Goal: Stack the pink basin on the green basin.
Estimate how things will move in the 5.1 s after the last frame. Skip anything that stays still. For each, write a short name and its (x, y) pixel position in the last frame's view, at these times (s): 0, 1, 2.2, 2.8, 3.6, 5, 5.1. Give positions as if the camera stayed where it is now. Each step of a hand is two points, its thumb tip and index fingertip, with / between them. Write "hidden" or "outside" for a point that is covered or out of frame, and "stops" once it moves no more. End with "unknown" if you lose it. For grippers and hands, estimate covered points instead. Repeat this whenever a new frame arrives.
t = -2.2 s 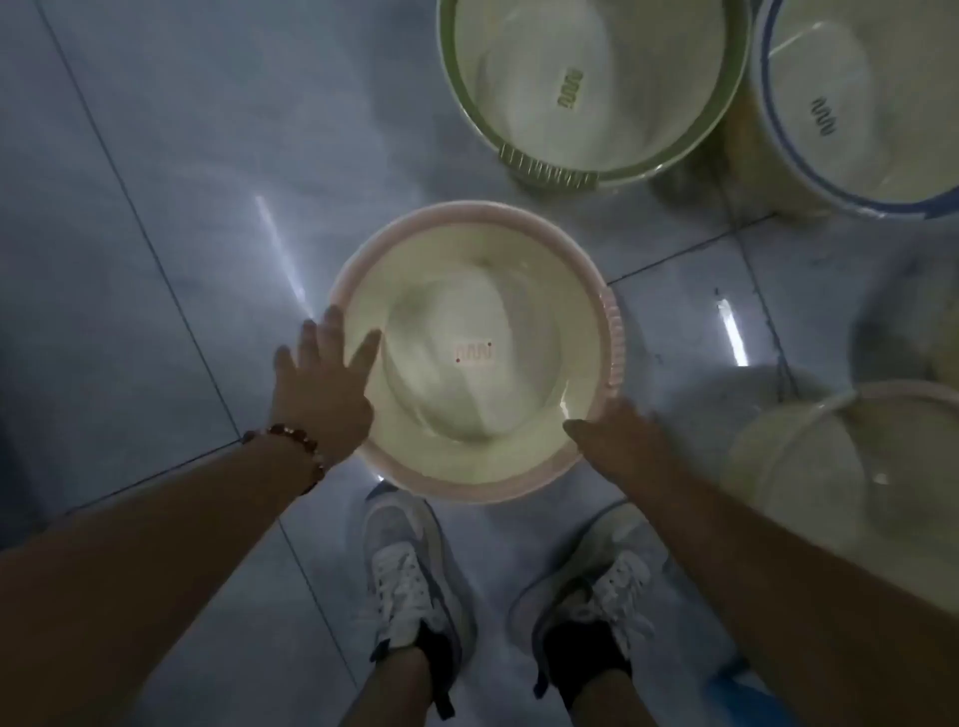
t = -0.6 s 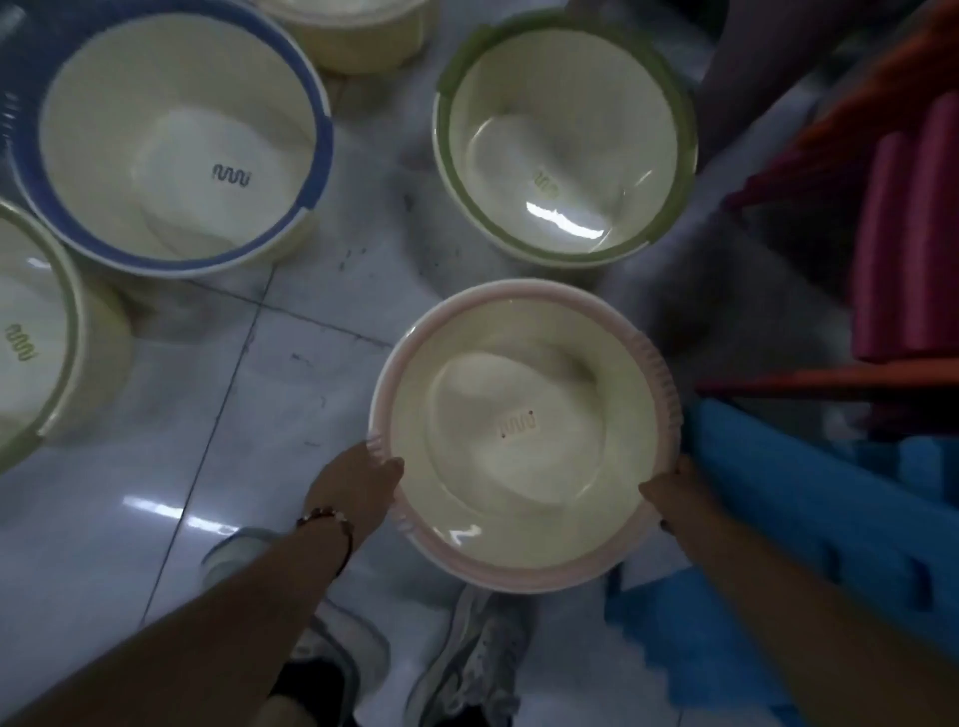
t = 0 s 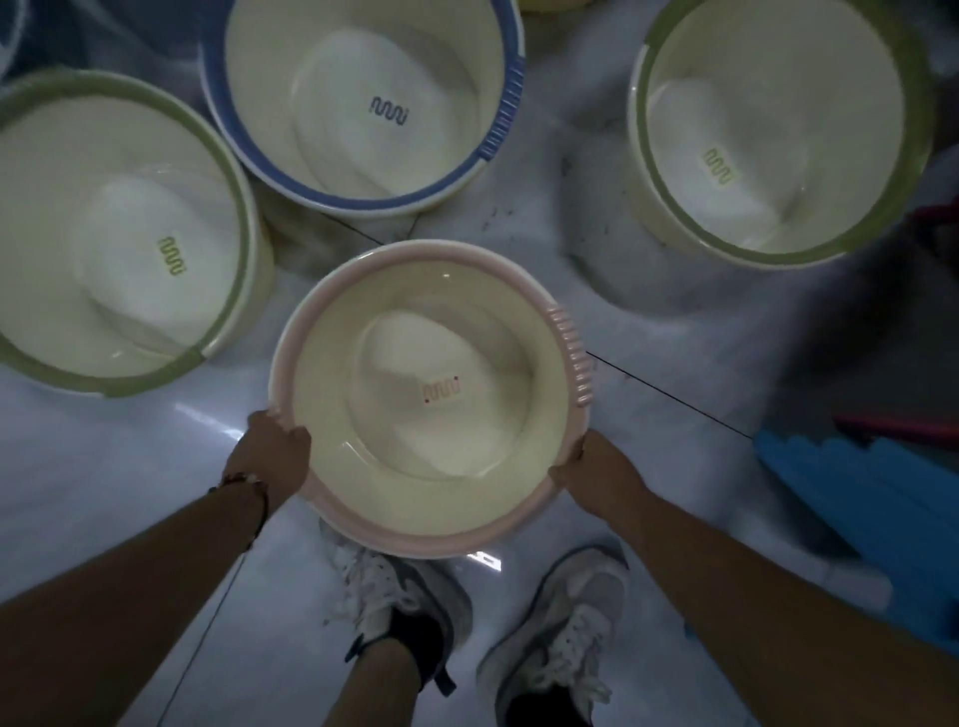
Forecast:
cream basin with pink rim: (432, 397) (426, 443) (426, 443) hidden hidden hidden hidden
cream basin with green rim: (779, 120) (779, 120) outside (324, 386) (448, 397) (466, 346) (466, 346)
left hand: (300, 433)/(272, 428) (704, 104)/(712, 60) (248, 222)/(211, 216) (443, 528)/(435, 577) (525, 479)/(504, 563) (496, 86)/(473, 132) (477, 94)/(460, 133)
right hand: (552, 466)/(569, 454) (868, 185)/(873, 132) outside (306, 212)/(262, 211) (373, 284)/(302, 288) outside outside

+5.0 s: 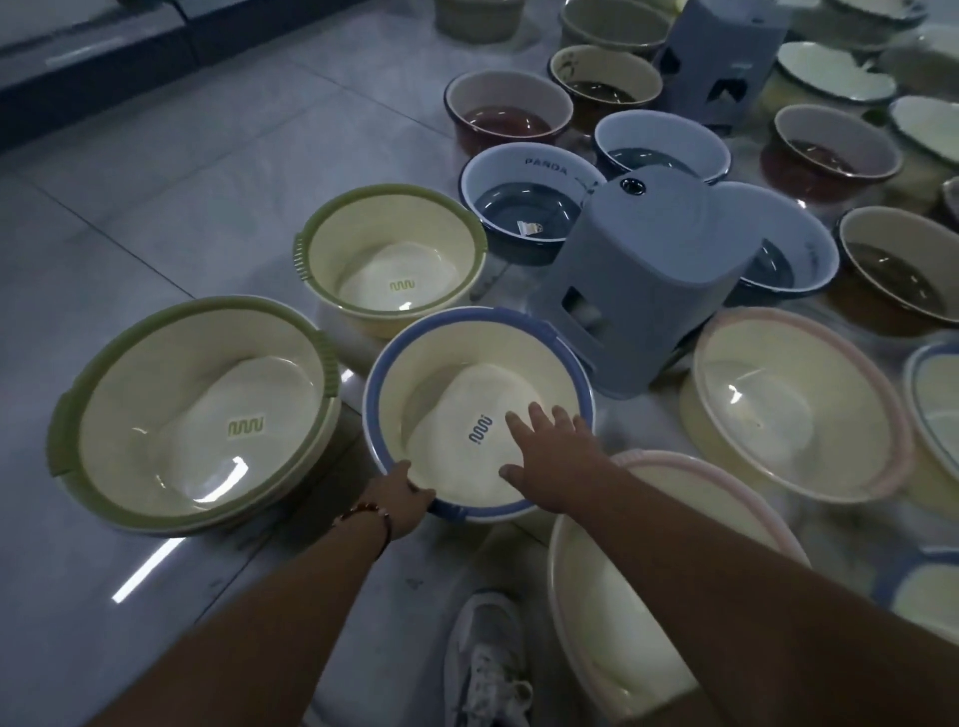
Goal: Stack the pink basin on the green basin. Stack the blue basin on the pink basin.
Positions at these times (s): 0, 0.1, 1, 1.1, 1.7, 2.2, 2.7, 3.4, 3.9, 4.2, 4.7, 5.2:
cream basin with blue rim and blue logo: (479, 412) (483, 410) (137, 348) (149, 389) (256, 416) (451, 385) (464, 364) stops
cream basin with pink rim: (667, 585) (667, 585) (667, 585) (667, 585) (667, 585) (667, 585) (667, 585) (654, 583) (651, 558) (690, 561) (707, 371) (472, 361)
left hand: (431, 485)/(414, 470) (427, 468)/(414, 460) outside (1, 472)/outside (193, 512)/(88, 476) (382, 451)/(376, 404) (739, 583)/(716, 523) (645, 581)/(629, 530) (653, 521)/(636, 471) (661, 500)/(641, 450) (500, 493)/(487, 439) (421, 463)/(413, 424)
right hand: (499, 463)/(508, 406) (498, 461)/(510, 408) (253, 444)/(232, 405) (243, 486)/(224, 447) (322, 490)/(320, 476) (524, 470)/(514, 416) (957, 686)/(940, 587) (774, 712)/(801, 691) (762, 665)/(763, 677) (833, 660)/(827, 654) (752, 503)/(762, 503) (513, 423)/(529, 428)

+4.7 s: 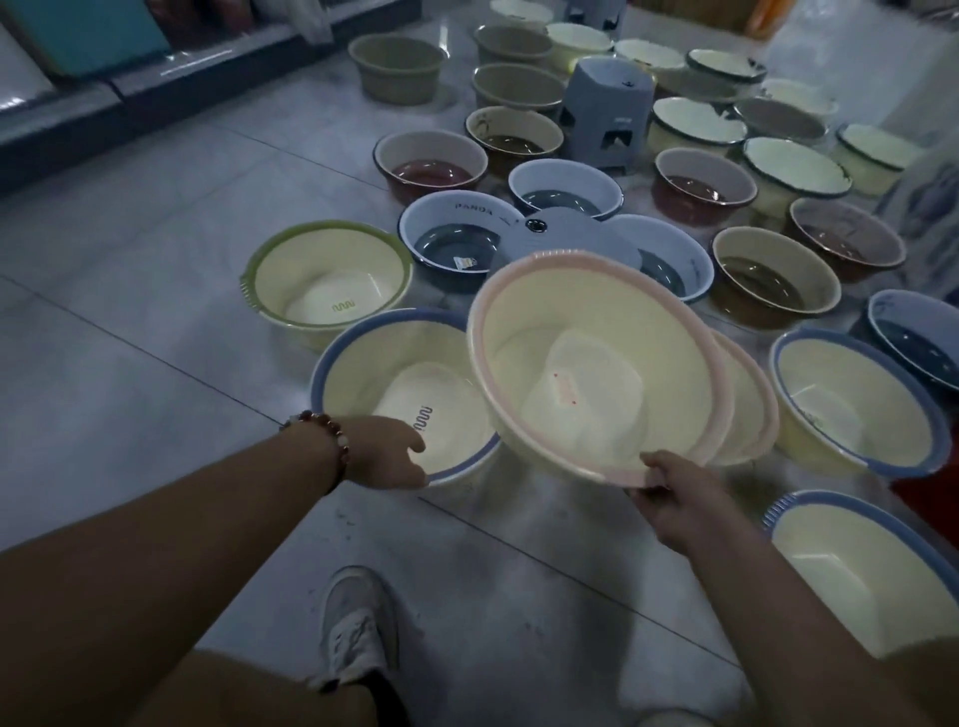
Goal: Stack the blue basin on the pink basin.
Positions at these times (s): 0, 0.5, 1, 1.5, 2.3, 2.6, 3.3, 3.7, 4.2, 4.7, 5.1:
cream basin with pink rim: (599, 367) (413, 381) (469, 425) (607, 480) (623, 484) (623, 484) (623, 484) (623, 484) (623, 484) hidden hidden
cream basin with blue rim: (866, 577) (866, 577) (866, 577) (866, 577) (866, 577) (871, 617) (890, 578) (802, 427) (618, 473) stops
left hand: (434, 472)/(424, 436) (370, 458)/(362, 432) (435, 449)/(422, 419) (591, 493)/(578, 457) (798, 612)/(782, 574) (777, 584)/(762, 556) (727, 547)/(716, 515) (685, 532)/(674, 497) (567, 555)/(553, 523) (693, 564)/(683, 528) (814, 625)/(801, 592)
right hand: (631, 460)/(638, 459) (449, 426)/(465, 431) (542, 473)/(543, 475) (678, 572)/(670, 566) (869, 712)/(883, 674) (817, 694)/(830, 681) (890, 611)/(880, 621) (853, 534)/(856, 531) (689, 564)/(686, 568) (815, 669)/(848, 656) outside

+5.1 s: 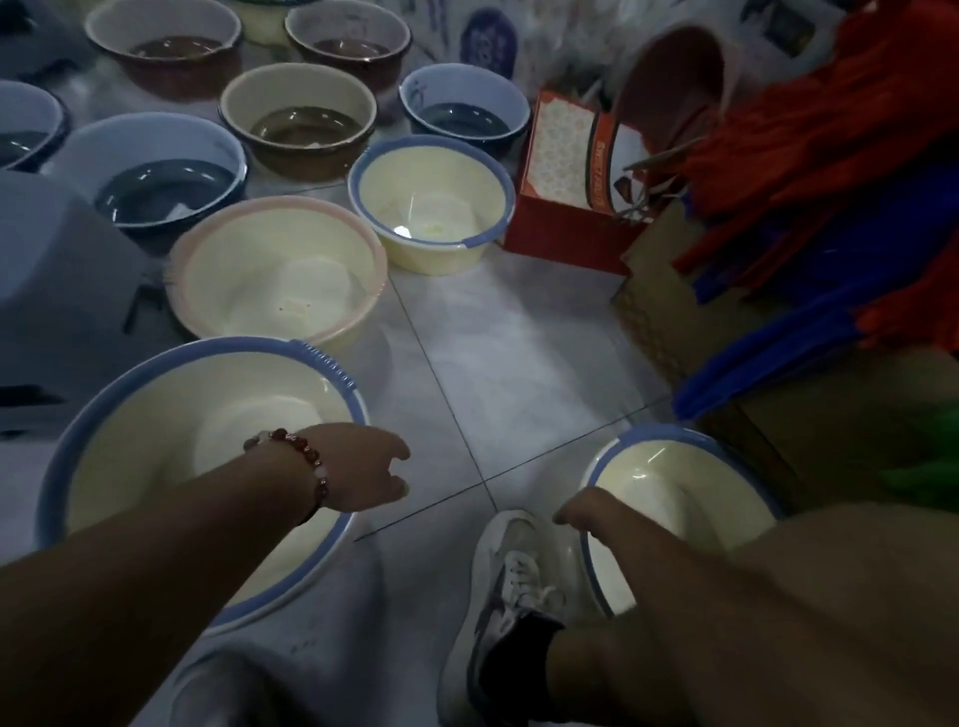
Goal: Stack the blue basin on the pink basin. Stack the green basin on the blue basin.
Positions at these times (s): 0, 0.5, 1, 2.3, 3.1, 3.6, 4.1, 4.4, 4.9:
cream basin with blue rim: (677, 510) (555, 401) (485, 398) (82, 483) (179, 431) (222, 481) stops
left hand: (415, 473)/(413, 439) (373, 483)/(371, 452) (358, 484)/(353, 454) outside outside outside outside outside (56, 459)/(74, 431)
right hand: (567, 511)/(580, 508) (510, 481)/(496, 457) (504, 455)/(562, 457) (164, 348)/(176, 341) (284, 385)/(302, 388) (235, 463)/(277, 431) (13, 621)/(8, 500) (99, 518)/(90, 421) (307, 314)/(328, 303)

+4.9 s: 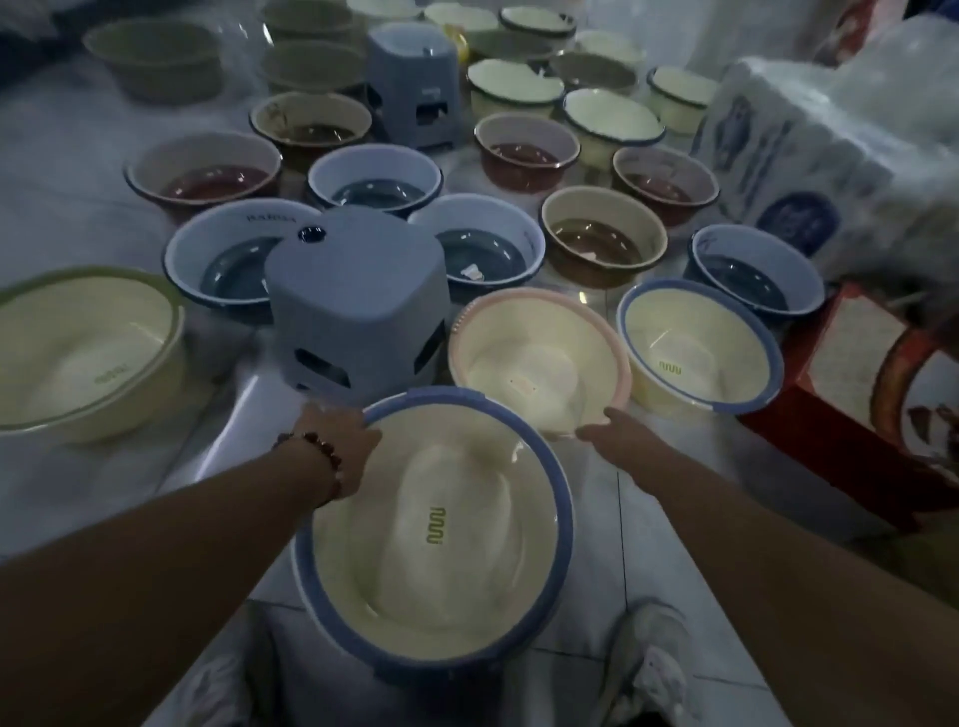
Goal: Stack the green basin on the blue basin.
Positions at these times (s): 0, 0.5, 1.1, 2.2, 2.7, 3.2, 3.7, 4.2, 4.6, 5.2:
cream basin with pink rim: (539, 361) (533, 357) (546, 298) (431, 549) (426, 576) (426, 576) (426, 576) (426, 576) (426, 576) hidden
cream basin with green rim: (82, 349) (82, 349) (82, 349) (82, 349) (82, 349) (82, 349) (173, 418) (199, 401) (425, 414) (435, 505)
left hand: (359, 456)/(372, 435) (360, 458)/(381, 427) (359, 305)/(378, 338) (321, 602)/(313, 509) (95, 556)/(97, 495) (9, 493)/(12, 483) (5, 532)/(10, 537) outside (262, 502)/(254, 521) (423, 532)/(419, 463)
right hand: (579, 433)/(593, 426) (554, 403)/(540, 425) (622, 396)/(634, 397) (479, 592)/(492, 500) (286, 540)/(300, 466) (57, 434)/(57, 393) (195, 454)/(234, 391) (247, 429)/(268, 384) (546, 521)/(550, 472) (531, 545)/(548, 516)

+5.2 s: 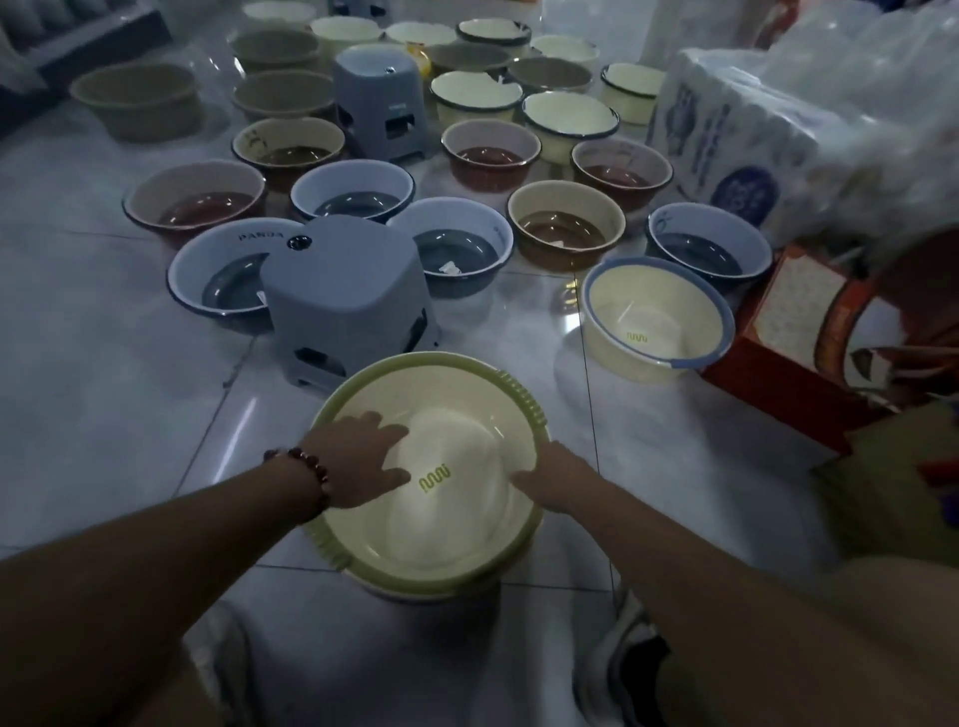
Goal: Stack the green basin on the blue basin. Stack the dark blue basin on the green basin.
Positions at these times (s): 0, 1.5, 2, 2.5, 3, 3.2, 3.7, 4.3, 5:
cream basin with blue rim: (656, 313) (658, 321) (594, 343) (450, 503) (454, 481) (433, 478) (433, 478) hidden hidden
dark blue panda basin: (228, 270) (228, 270) (228, 270) (228, 270) (228, 270) (228, 270) (228, 270) (228, 270) (225, 237)
left hand: (414, 466)/(407, 417) (548, 349)/(549, 332) (492, 287)/(494, 303) (306, 511)/(288, 517) (316, 512)/(294, 490) (294, 397)/(254, 377) (335, 117)/(314, 107) (260, 161)/(261, 157) (186, 245)/(173, 266)
right hand: (506, 477)/(523, 459) (665, 331)/(661, 346) (673, 334)/(683, 335) (533, 415)/(530, 414) (478, 405)/(491, 395) (431, 320)/(443, 297) (444, 113)/(448, 101) (336, 145)/(338, 134) (266, 211)/(274, 219)

